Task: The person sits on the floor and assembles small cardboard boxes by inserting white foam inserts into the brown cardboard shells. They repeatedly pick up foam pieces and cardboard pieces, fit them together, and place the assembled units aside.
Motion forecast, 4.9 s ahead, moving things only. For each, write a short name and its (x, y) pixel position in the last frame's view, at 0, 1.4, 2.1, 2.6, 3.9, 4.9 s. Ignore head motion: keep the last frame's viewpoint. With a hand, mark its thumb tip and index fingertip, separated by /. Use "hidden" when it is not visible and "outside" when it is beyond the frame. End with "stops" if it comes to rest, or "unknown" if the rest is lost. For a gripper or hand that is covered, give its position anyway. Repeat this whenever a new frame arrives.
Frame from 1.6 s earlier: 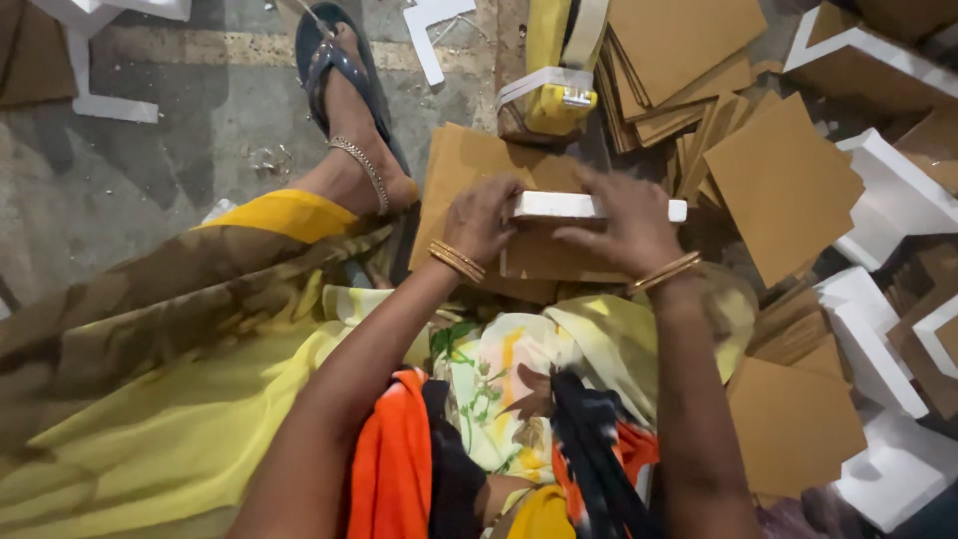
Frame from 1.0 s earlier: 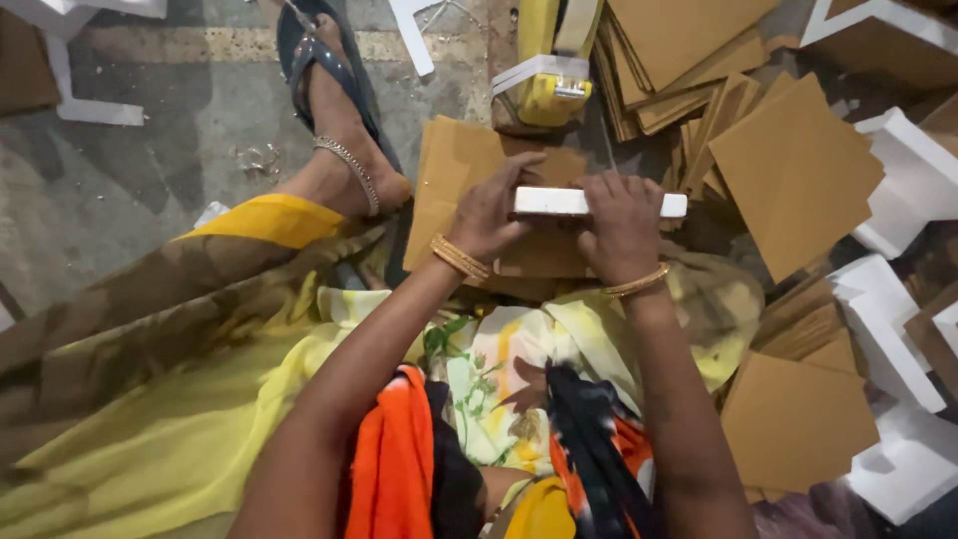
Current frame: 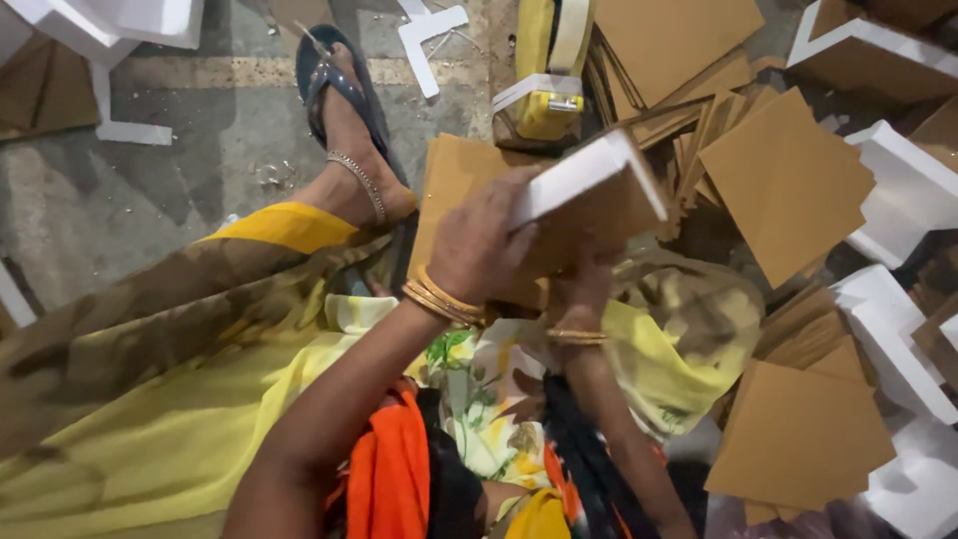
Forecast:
white foam corner with cardboard lining: (591, 202) (513, 198) (514, 197) (513, 207) (558, 221) (594, 197)
left hand: (534, 228)/(534, 164) (516, 178)/(527, 140) (511, 183)/(530, 148) (517, 197)/(534, 162) (497, 200)/(516, 169) (538, 188)/(547, 147)
right hand: (565, 259)/(571, 235) (565, 208)/(568, 203) (606, 168)/(626, 122) (569, 160)/(596, 99) (634, 148)/(632, 136) (550, 207)/(551, 199)

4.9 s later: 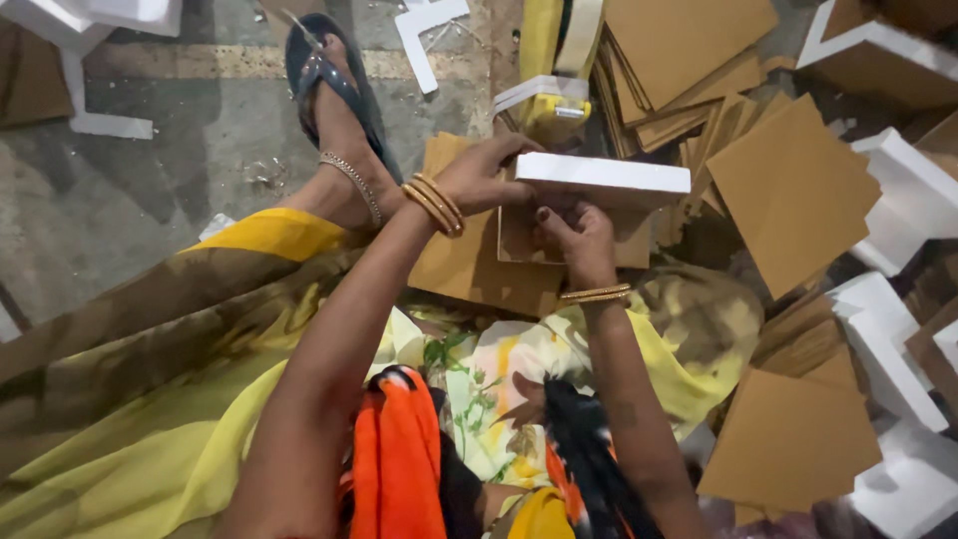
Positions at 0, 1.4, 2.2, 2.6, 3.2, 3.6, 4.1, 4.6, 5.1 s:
white foam corner with cardboard lining: (587, 202) (579, 221) (574, 241) (575, 248) (570, 245) (563, 238) (526, 228) (573, 215) hidden
left hand: (531, 193)/(539, 151) (515, 203)/(536, 166) (507, 239)/(524, 204) (534, 248)/(542, 203) (507, 226)/(524, 196) (494, 232)/(504, 196) (434, 204)/(450, 171) (437, 182)/(438, 164) (423, 144)/(420, 121)
right hand: (543, 212)/(544, 203) (561, 150)/(590, 82) (539, 180)/(578, 119) (537, 184)/(567, 124) (543, 163)/(571, 118) (566, 247)/(569, 191) (594, 245)/(600, 204) (573, 171)/(588, 146) (371, 201)/(348, 168)

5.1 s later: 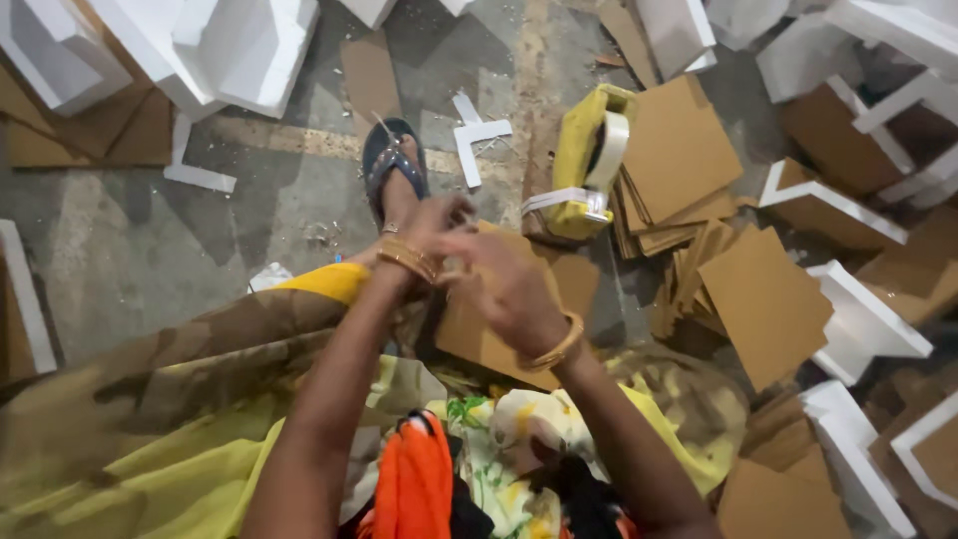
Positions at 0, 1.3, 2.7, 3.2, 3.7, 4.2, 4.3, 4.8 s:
white L-shaped foam insert: (247, 45) (349, 135) (536, 343) (551, 309) (550, 311) (563, 318) stops
brown cardboard sheet: (765, 307) (765, 307) (765, 307) (765, 307) (765, 307) (765, 307) (765, 307) (785, 294)
left hand: (473, 227)/(473, 207) (339, 131)/(317, 108) (501, 313)/(516, 269) (513, 292)/(512, 243) (516, 296)/(502, 258) (551, 314)/(544, 283) stops
right hand: (456, 274)/(442, 245) (546, 294)/(572, 255) (560, 357)/(580, 323) (585, 307)/(622, 268) (596, 303)/(610, 279) (585, 315)/(609, 278) (604, 326)/(636, 284) (748, 362)/(775, 317)

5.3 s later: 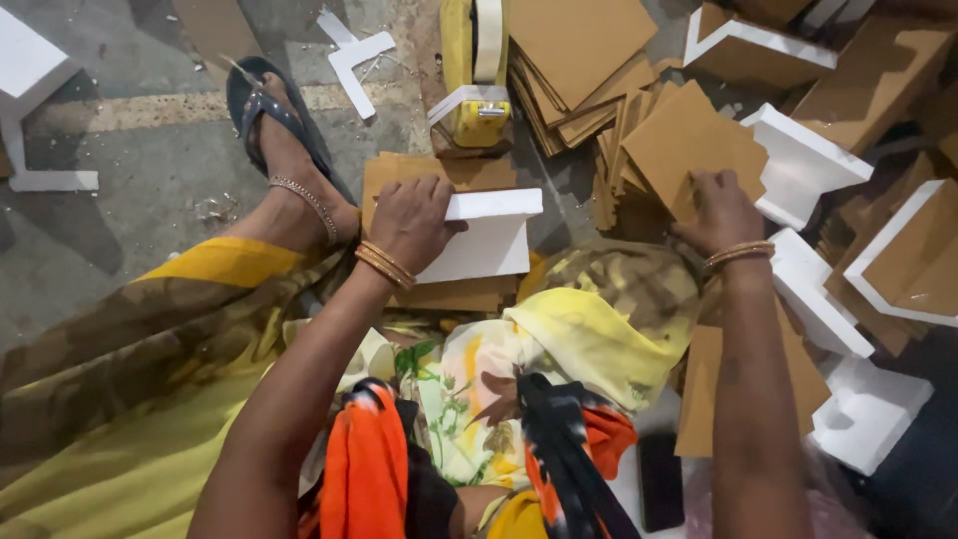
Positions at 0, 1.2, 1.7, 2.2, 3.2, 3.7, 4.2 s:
white L-shaped foam insert: (472, 232) (471, 226) (474, 204) (464, 200) (466, 206) (462, 202) (452, 195)
brown cardboard sheet: (695, 153) (708, 130) (432, 256) (454, 235) (459, 238) (457, 235) (447, 228)
left hand: (464, 228)/(446, 195) (462, 222)/(445, 194) (466, 220)/(450, 183) (448, 206)/(454, 178) (450, 206)/(457, 171) (444, 201)/(452, 170) (439, 210)/(445, 169)
right hand: (673, 228)/(694, 174) (761, 171)/(777, 156) (493, 236)/(486, 232) (488, 234)/(482, 183) (493, 238)/(523, 166) (503, 202)/(519, 174) (530, 202)/(520, 164)

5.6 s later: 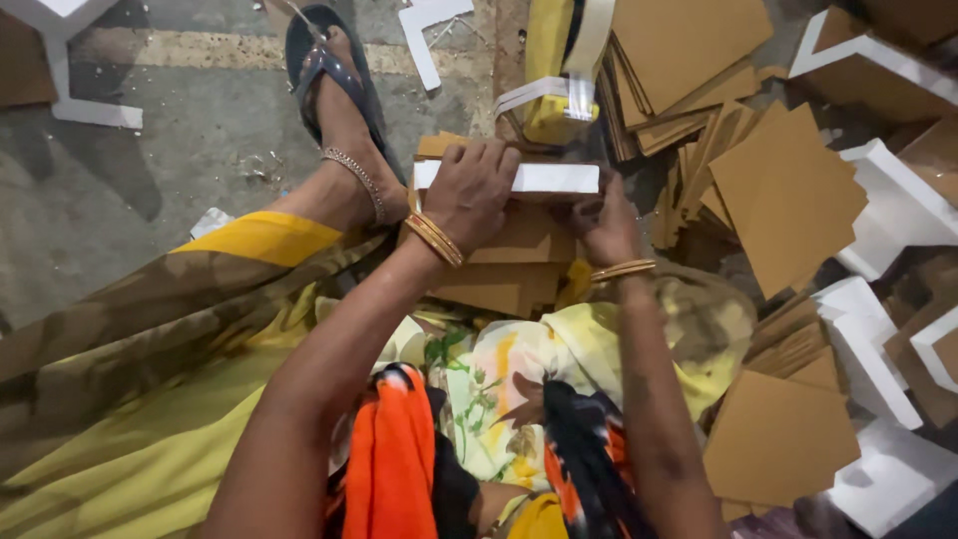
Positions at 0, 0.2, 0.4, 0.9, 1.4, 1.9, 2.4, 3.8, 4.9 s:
white L-shaped foam insert: (512, 183) (512, 187) (509, 185) (519, 214) (519, 210) (553, 216) (548, 214) (593, 201) (589, 195)
brown cardboard sheet: (509, 229) (509, 231) (510, 231) (511, 257) (510, 255) (535, 255) (532, 256) (573, 245) (569, 237)
left hand: (500, 191)/(511, 168) (501, 190)/(510, 170) (504, 190)/(510, 169) (513, 205)/(523, 183) (511, 215)/(524, 190) (480, 203)/(500, 173) (480, 207)/(496, 175) (520, 210)/(534, 166) (510, 203)/(527, 169)
right hand: (578, 213)/(597, 168) (600, 180)/(614, 124) (573, 147)/(596, 90) (575, 199)/(579, 141) (588, 210)/(601, 170) (617, 257)/(607, 206) (583, 99)/(581, 107) (571, 166)/(603, 115) (552, 144)/(579, 83)

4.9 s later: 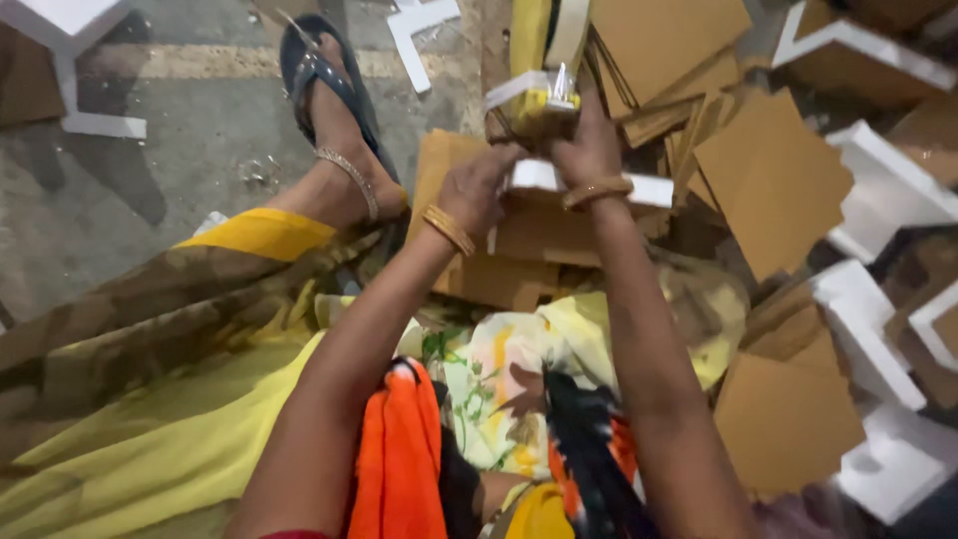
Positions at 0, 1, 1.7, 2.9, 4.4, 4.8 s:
white L-shaped foam insert: (584, 187) (575, 215) (581, 211) (505, 179) (499, 182) (497, 170)
brown cardboard sheet: (566, 229) (564, 257) (566, 253) (505, 226) (501, 227) (501, 219)
left hand: (506, 197)/(522, 163) (513, 234)/(521, 186) (505, 219)/(512, 174) (489, 193)/(500, 157) (493, 187)/(502, 162) (492, 181)/(502, 148)
right hand: (547, 139)/(571, 77) (530, 180)/(522, 157) (525, 200)/(533, 155) (567, 216)/(593, 168) (604, 90)/(593, 92) (560, 183)/(560, 180)

